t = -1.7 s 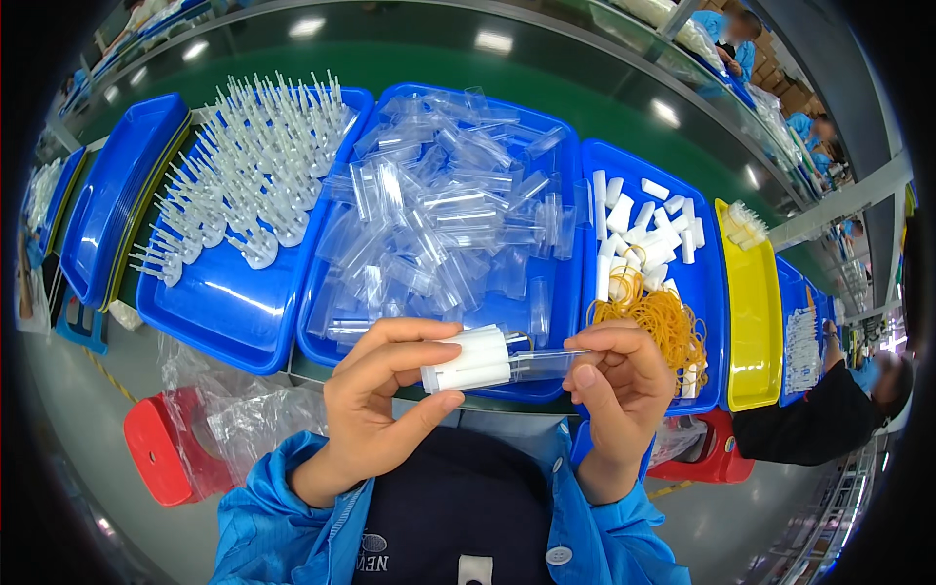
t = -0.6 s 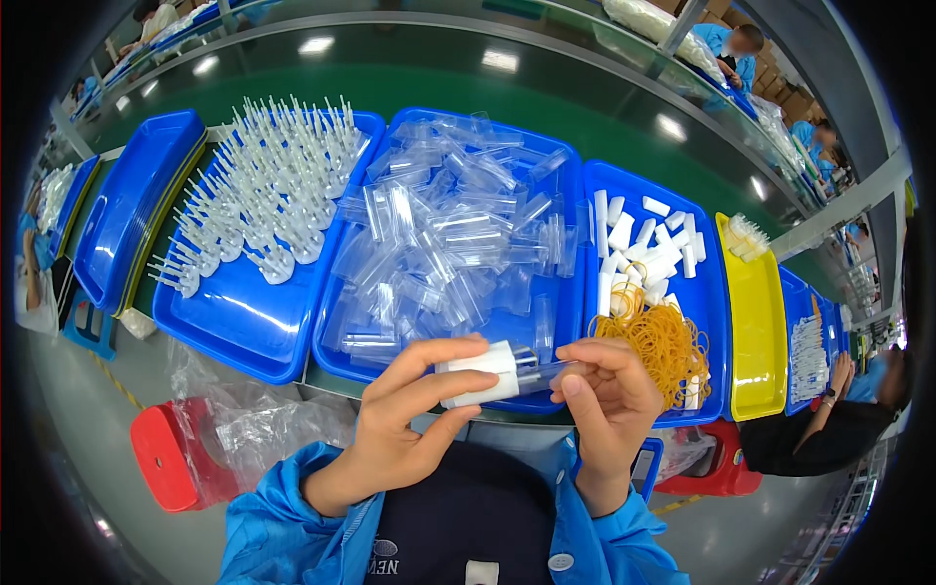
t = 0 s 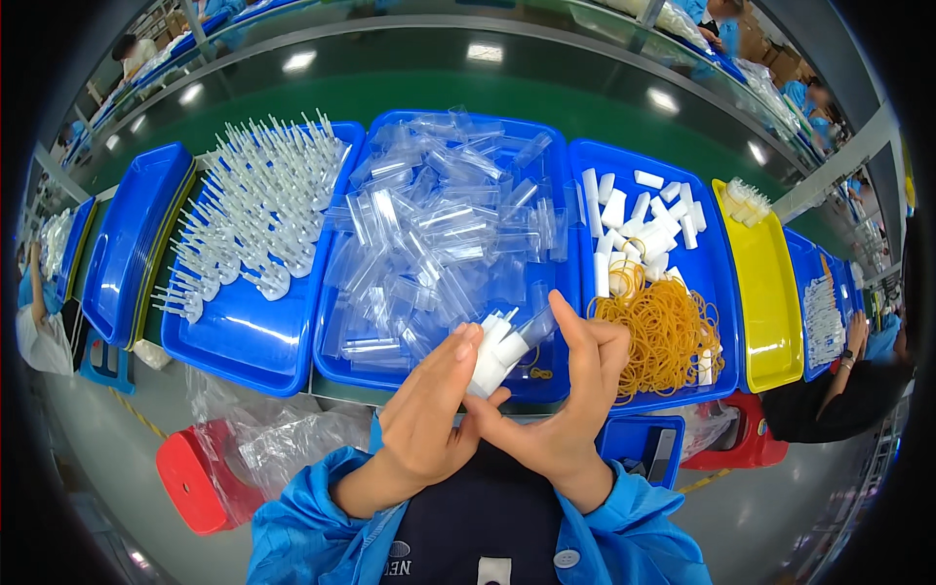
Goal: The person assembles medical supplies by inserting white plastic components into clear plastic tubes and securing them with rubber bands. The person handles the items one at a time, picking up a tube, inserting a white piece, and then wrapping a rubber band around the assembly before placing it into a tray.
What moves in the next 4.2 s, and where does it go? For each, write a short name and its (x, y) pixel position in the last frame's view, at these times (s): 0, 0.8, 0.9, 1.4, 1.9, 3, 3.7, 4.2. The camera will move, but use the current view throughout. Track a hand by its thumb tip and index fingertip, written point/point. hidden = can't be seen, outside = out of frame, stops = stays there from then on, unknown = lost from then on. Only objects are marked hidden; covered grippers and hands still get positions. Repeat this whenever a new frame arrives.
white foam-covered pronged assembly: (491, 360) (415, 328) (435, 339) (462, 364) (464, 367) (463, 363) stops
clear plastic sleeve: (529, 333) (441, 304) hidden hidden hidden hidden hidden hidden
clear plastic sleeve: (540, 301) (540, 301) (534, 308) (560, 331) (551, 353) (536, 362) (526, 364) (527, 358)
left hand: (501, 386)/(469, 337) (425, 368)/(394, 301) (434, 384)/(417, 316) (462, 404)/(452, 347) (465, 407)/(455, 349) (468, 399)/(463, 356) (473, 392)/(469, 351) (475, 396)/(480, 368)
right hand: (475, 393)/(555, 302) (545, 332)/(554, 302) (548, 328)/(554, 301) (584, 350)/(595, 327) (576, 366)/(593, 335) (569, 374)/(586, 349) (557, 379)/(573, 355) (552, 364)/(563, 334)

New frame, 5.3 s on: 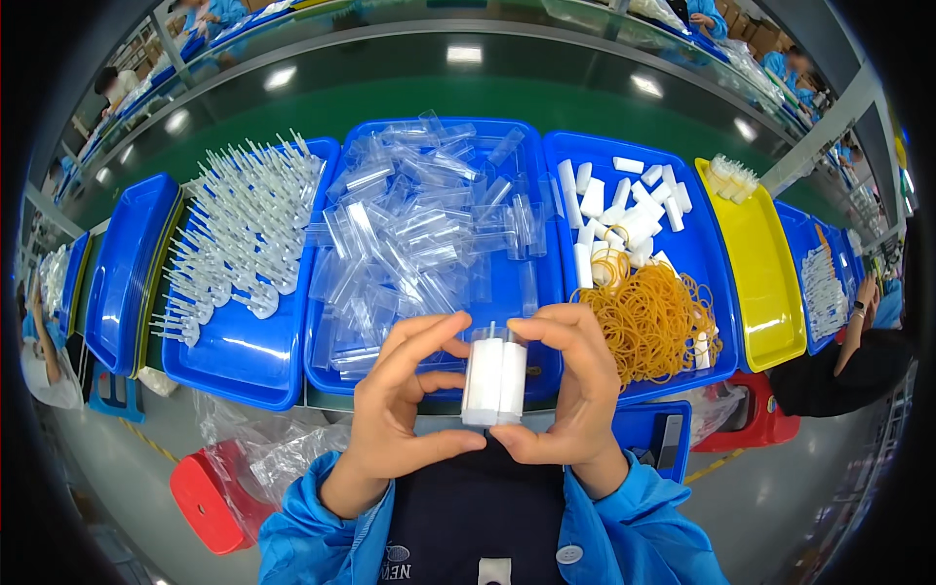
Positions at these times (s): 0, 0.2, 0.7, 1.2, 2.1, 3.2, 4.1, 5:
white foam-covered pronged assembly: (494, 379) (484, 381) (486, 376) (480, 371) (467, 378) (483, 425) (731, 218) hidden
yellow rubber band: hidden hidden hidden hidden (647, 225) (501, 416) (731, 218) hidden
left hand: (491, 444)/(468, 321) (487, 442)/(468, 321) (473, 433)/(464, 307) (444, 357)/(484, 311) (447, 384)/(467, 320) (459, 443)/(473, 376) (499, 423)/(474, 368) (430, 396)/(434, 383)
right hand: (491, 424)/(520, 326) (488, 434)/(511, 323) (488, 409)/(514, 326) (477, 398)/(500, 320) (647, 249)/(651, 244) (592, 432)/(571, 383) (739, 231)/(750, 208) (792, 205)/(788, 199)

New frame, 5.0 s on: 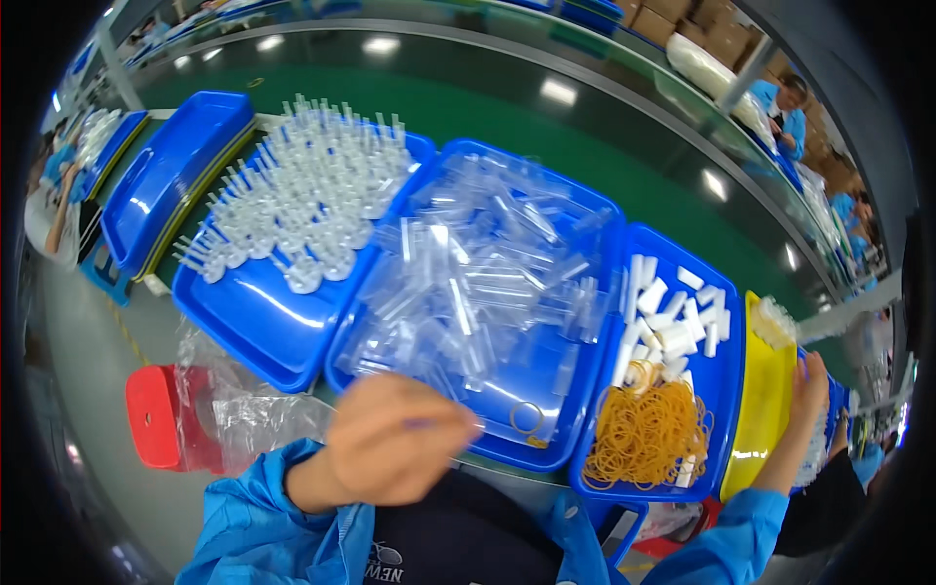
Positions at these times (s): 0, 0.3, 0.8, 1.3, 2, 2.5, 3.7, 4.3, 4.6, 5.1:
white plastic base with prongs: hidden hidden (317, 281) (377, 337) (504, 413) (519, 436) (533, 440) (529, 431) stops
white foam piece: hidden hidden hidden (671, 333) (703, 433) (577, 445) (540, 448) (529, 447) stops
white foam piece: hidden hidden hidden hidden hidden hidden hidden (698, 347) (671, 402) (594, 448)
left hand: (454, 436)/(468, 430) (288, 288)/(263, 272) (312, 306)/(305, 265) (368, 374)/(354, 300) (476, 438)/(485, 384) (488, 460)/(501, 401) (504, 462)/(518, 412) (498, 458)/(508, 401) stops
right hand: (813, 358)/(811, 352) (782, 358)/(787, 337) (678, 354)/(682, 335) (675, 344)/(677, 338) (699, 449)/(721, 436) (587, 459)/(601, 438) (561, 453)/(581, 438) (697, 359)/(705, 360) (680, 410)/(684, 403) (606, 457)/(618, 436)

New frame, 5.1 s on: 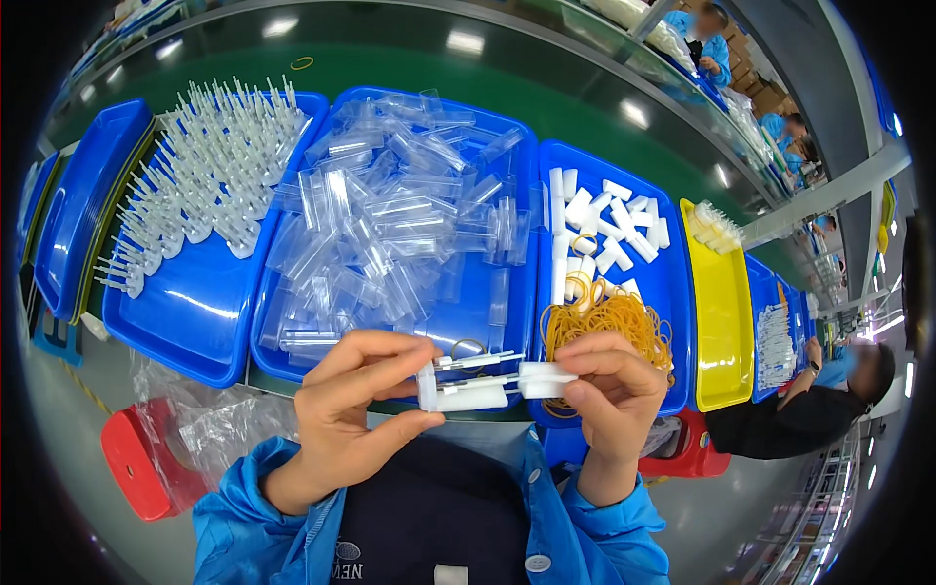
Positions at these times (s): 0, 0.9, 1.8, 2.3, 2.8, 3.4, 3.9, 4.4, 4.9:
white foam piece: (546, 380) (474, 385) hidden hidden hidden hidden hidden hidden hidden
white foam piece: hidden hidden (571, 345) (546, 362) (497, 384) (480, 391) (467, 391) hidden hidden
white foam piece: hidden hidden hidden hidden hidden hidden (655, 238) (584, 332) (524, 372)
left hand: (440, 416)/(431, 347) (447, 420)/(442, 360) (436, 414)/(426, 348) (437, 413)/(429, 352) (456, 428)/(455, 363) (452, 422)/(448, 361) (437, 416)/(425, 351) (435, 412)/(426, 349) (442, 418)/(433, 352)
right hand: (561, 388)/(567, 362) (584, 327)/(588, 320) (590, 349)/(600, 333) (559, 367)/(562, 334) (509, 404)/(515, 378) (485, 412)/(486, 387) (650, 257)/(659, 247) (601, 331)/(602, 316) (538, 370)/(540, 355)

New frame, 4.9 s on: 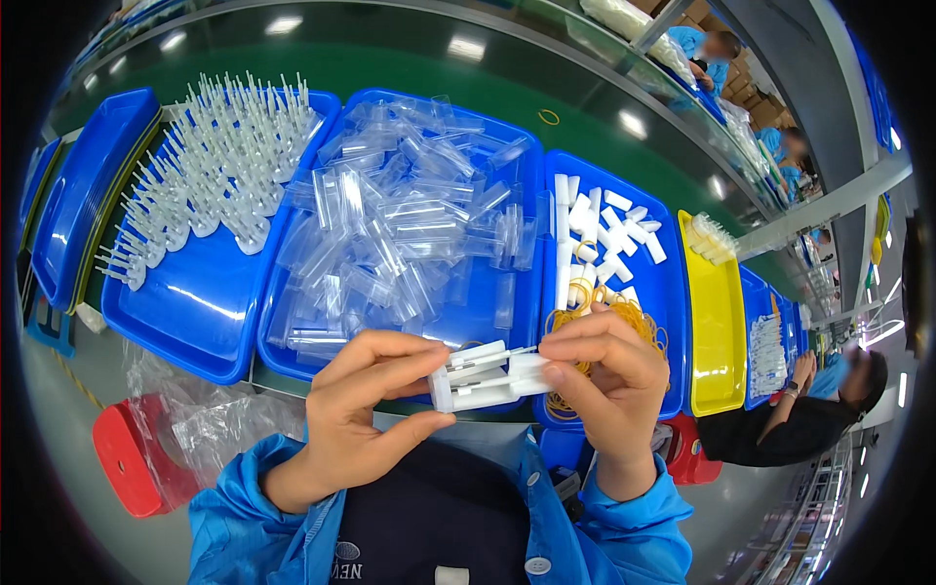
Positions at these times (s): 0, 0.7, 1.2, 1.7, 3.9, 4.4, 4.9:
white plastic base with prongs: (478, 377) (477, 395) (496, 376) (480, 371) (463, 374) (463, 379) (237, 309)
white foam piece: (532, 373) (489, 392) (499, 358) (482, 348) hidden hidden hidden
white foam piece: (655, 249) (655, 249) (659, 253) (661, 256) (476, 374) hidden hidden
left hand: (451, 417)/(445, 352) (460, 428)/(464, 362) (465, 410)/(466, 357) (457, 413)/(448, 344) (437, 407)/(429, 348) (442, 417)/(434, 368) (197, 360)/(193, 290)
right hand: (545, 371)/(548, 356) (486, 424)/(489, 394) (671, 250)/(673, 235) (659, 260)/(661, 252) (673, 357)/(686, 341) (645, 298)/(653, 267) (542, 201)/(528, 172)

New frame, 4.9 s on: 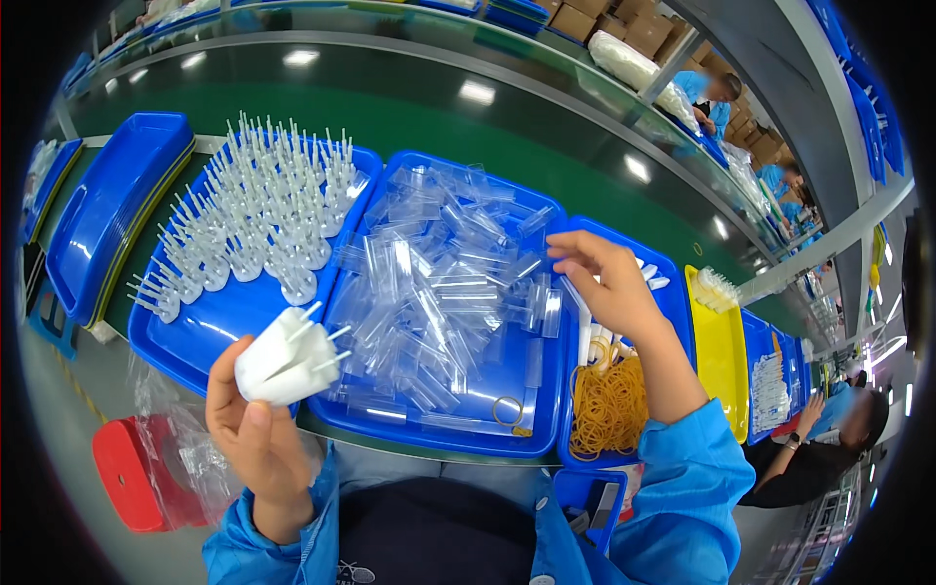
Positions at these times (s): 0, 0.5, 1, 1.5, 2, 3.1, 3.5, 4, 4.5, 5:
white plastic base with prongs: (290, 360) (446, 410) (441, 389) (484, 404) (489, 412) (495, 415) (492, 413) (489, 416) (511, 418) (499, 409)
clear plastic sleeve: hidden hidden hidden hidden (607, 400) (560, 434) (557, 432) (554, 429) (564, 392) (512, 396)
left hand: (251, 407)/(241, 336) (426, 453)/(399, 381) (421, 433)/(389, 358) (456, 440)/(452, 384) (469, 446)/(479, 409) (474, 444)/(486, 410) (475, 444)/(484, 410) (471, 451)/(488, 426) (490, 455)/(485, 400) (472, 437)/(477, 399)
right hand: (567, 267)/(555, 239) (446, 233)/(456, 187) (489, 290)/(483, 250) (551, 382)/(554, 347) (628, 398)/(624, 383) (579, 436)/(584, 415) (567, 439)/(579, 418) (568, 433)/(578, 415) (515, 430)/(588, 366) (478, 449)/(541, 380)

